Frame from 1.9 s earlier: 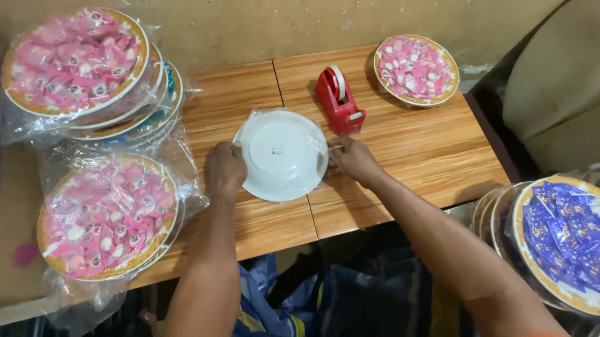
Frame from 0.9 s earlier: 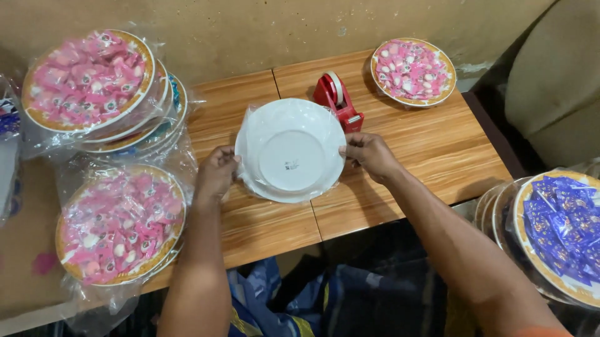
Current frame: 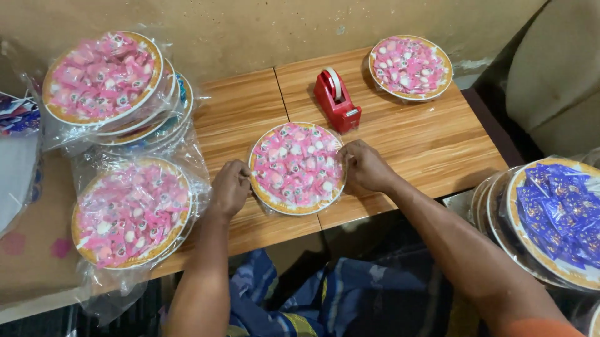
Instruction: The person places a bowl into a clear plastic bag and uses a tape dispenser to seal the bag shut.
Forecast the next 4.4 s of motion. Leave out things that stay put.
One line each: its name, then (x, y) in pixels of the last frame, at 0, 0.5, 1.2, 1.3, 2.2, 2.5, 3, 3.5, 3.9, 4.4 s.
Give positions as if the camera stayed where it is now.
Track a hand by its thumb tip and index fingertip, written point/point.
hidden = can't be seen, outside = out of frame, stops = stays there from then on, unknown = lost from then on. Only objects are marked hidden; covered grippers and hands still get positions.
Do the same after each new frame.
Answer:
plastic-wrapped bowl of pink candy: (297, 168) (304, 166) (396, 63) (420, 52) (434, 41) (436, 34) (427, 35) (431, 34) (417, 52) (417, 52)
left hand: (248, 181)/(249, 176) (258, 178)/(258, 178) (304, 144)/(309, 131) (321, 152)/(325, 141) (369, 165)/(369, 160) (369, 164)/(368, 158) (366, 168)/(364, 164) (357, 174)/(355, 167) (346, 163)/(341, 156) (218, 141)/(216, 139)
right hand: (345, 169)/(338, 158) (342, 171)/(339, 154) (406, 100)/(414, 83) (423, 94)/(436, 82) (421, 88)/(445, 89) (421, 82)/(425, 85) (405, 86)/(417, 86) (423, 78)/(427, 79) (420, 79)/(421, 76) (277, 156)/(274, 157)

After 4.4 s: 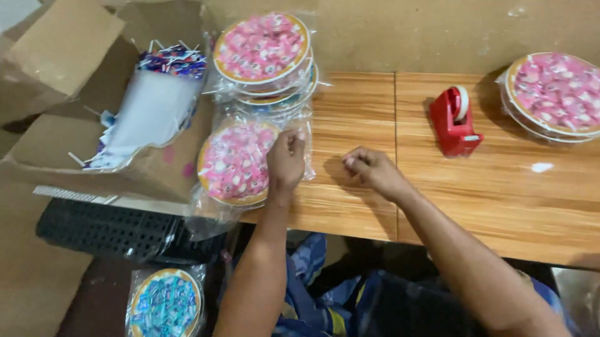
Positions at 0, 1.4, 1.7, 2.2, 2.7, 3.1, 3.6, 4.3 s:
plastic-wrapped bowl of pink candy: (240, 162) (303, 170) (356, 169) (380, 165) (381, 157) (371, 150) (370, 135) (373, 174)
left hand: (301, 135)/(297, 133) (264, 163)/(260, 174) (325, 169)/(316, 176) (342, 153)/(330, 162) (338, 147)/(332, 148) (321, 148)/(315, 144) (318, 149)/(321, 151) (333, 151)/(323, 155)
right hand: (350, 161)/(345, 161) (339, 168)/(342, 154) (395, 166)/(393, 156) (412, 181)/(414, 155) (427, 156)/(427, 157) (405, 168)/(398, 170) (412, 151)/(406, 151) (413, 172)/(402, 161)

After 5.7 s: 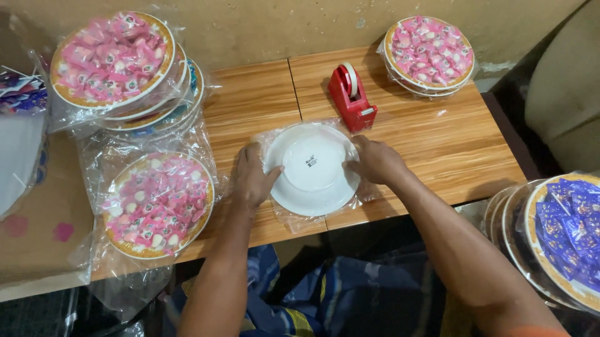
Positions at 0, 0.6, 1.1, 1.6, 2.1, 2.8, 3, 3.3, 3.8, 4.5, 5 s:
plastic-wrapped bowl of pink candy: (311, 169) (306, 164) (296, 155) (288, 148) (292, 149) (293, 135) stops
left hand: (279, 166)/(257, 146) (273, 161)/(274, 166) (265, 156)/(266, 164) (279, 169)/(285, 174) (252, 162)/(235, 135) (286, 166)/(253, 154) (281, 160)/(251, 145) (278, 176)/(259, 141) (288, 194)/(273, 204) (296, 190)/(305, 180) (297, 208)/(307, 195)
right hand: (349, 167)/(352, 142) (342, 190)/(341, 176) (337, 161)/(335, 154) (328, 162)/(321, 135) (326, 174)/(322, 161) (355, 111)/(342, 116) (362, 123)/(338, 124) (366, 120)/(349, 141) (348, 193)/(357, 187) (346, 185)/(355, 180) (348, 193)/(355, 181)

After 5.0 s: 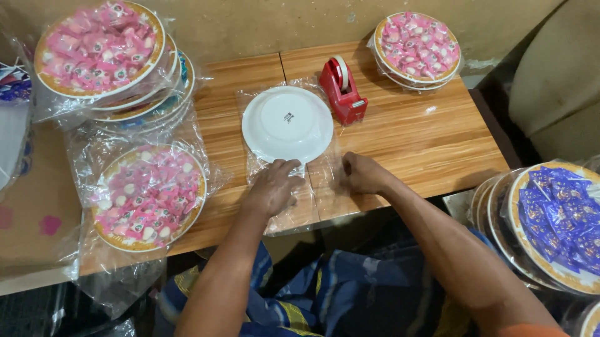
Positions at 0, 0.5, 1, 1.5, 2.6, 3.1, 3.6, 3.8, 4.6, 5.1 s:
left hand: (291, 199)/(300, 187) (306, 210)/(304, 206) (246, 181)/(250, 168) (247, 180)/(266, 169) (281, 189)/(294, 173) (298, 206)/(291, 196) (295, 194)/(288, 196) (290, 188)/(286, 178) (292, 194)/(290, 184) (284, 179)/(292, 176)
right hand: (340, 185)/(347, 173) (331, 157)/(322, 156) (315, 180)/(305, 174) (318, 186)/(303, 175) (320, 197)/(310, 169) (321, 205)/(308, 190) (307, 196)/(308, 191) (312, 182)/(310, 172) (315, 190)/(308, 178) (316, 176)/(312, 167)

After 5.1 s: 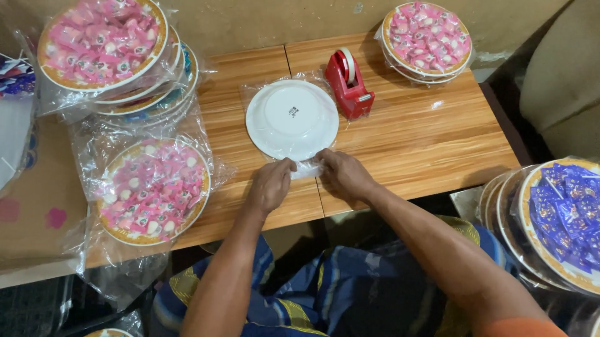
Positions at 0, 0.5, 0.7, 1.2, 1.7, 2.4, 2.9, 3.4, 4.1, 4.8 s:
left hand: (288, 174)/(296, 171) (296, 190)/(296, 176) (296, 184)/(296, 175) (293, 179)/(294, 179) (292, 174)/(297, 175) (298, 183)/(296, 175) (298, 173)/(294, 178) (294, 168)/(292, 163) (298, 169)/(291, 162) (292, 162)/(286, 152)
right hand: (320, 171)/(317, 162) (318, 187)/(320, 171) (318, 182)/(319, 172) (315, 177)/(318, 175) (317, 177)/(319, 171) (317, 183)/(319, 172) (316, 177)/(320, 172) (316, 156)/(319, 161) (314, 160)/(320, 160) (320, 156)/(326, 156)

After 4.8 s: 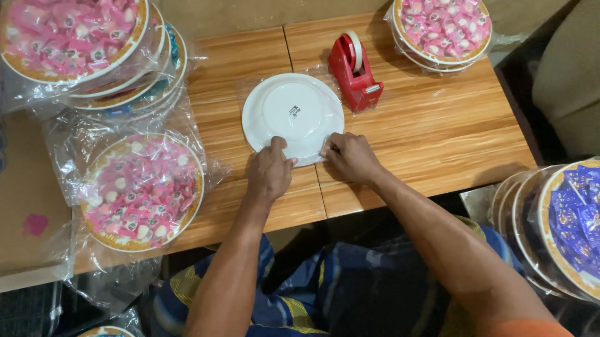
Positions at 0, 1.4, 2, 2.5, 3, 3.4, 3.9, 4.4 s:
strip of clear tape: hidden hidden (368, 78) (375, 94) (345, 132) (312, 153) (313, 152) (315, 148)
left hand: (292, 159)/(286, 148) (303, 154)/(288, 140) stops
right hand: (323, 153)/(329, 152) (356, 120)/(357, 121) (373, 77)/(373, 85) (373, 94)/(377, 101) (353, 128)/(346, 134) (317, 151)/(313, 155) (315, 158)/(315, 149) (315, 153)/(326, 142)

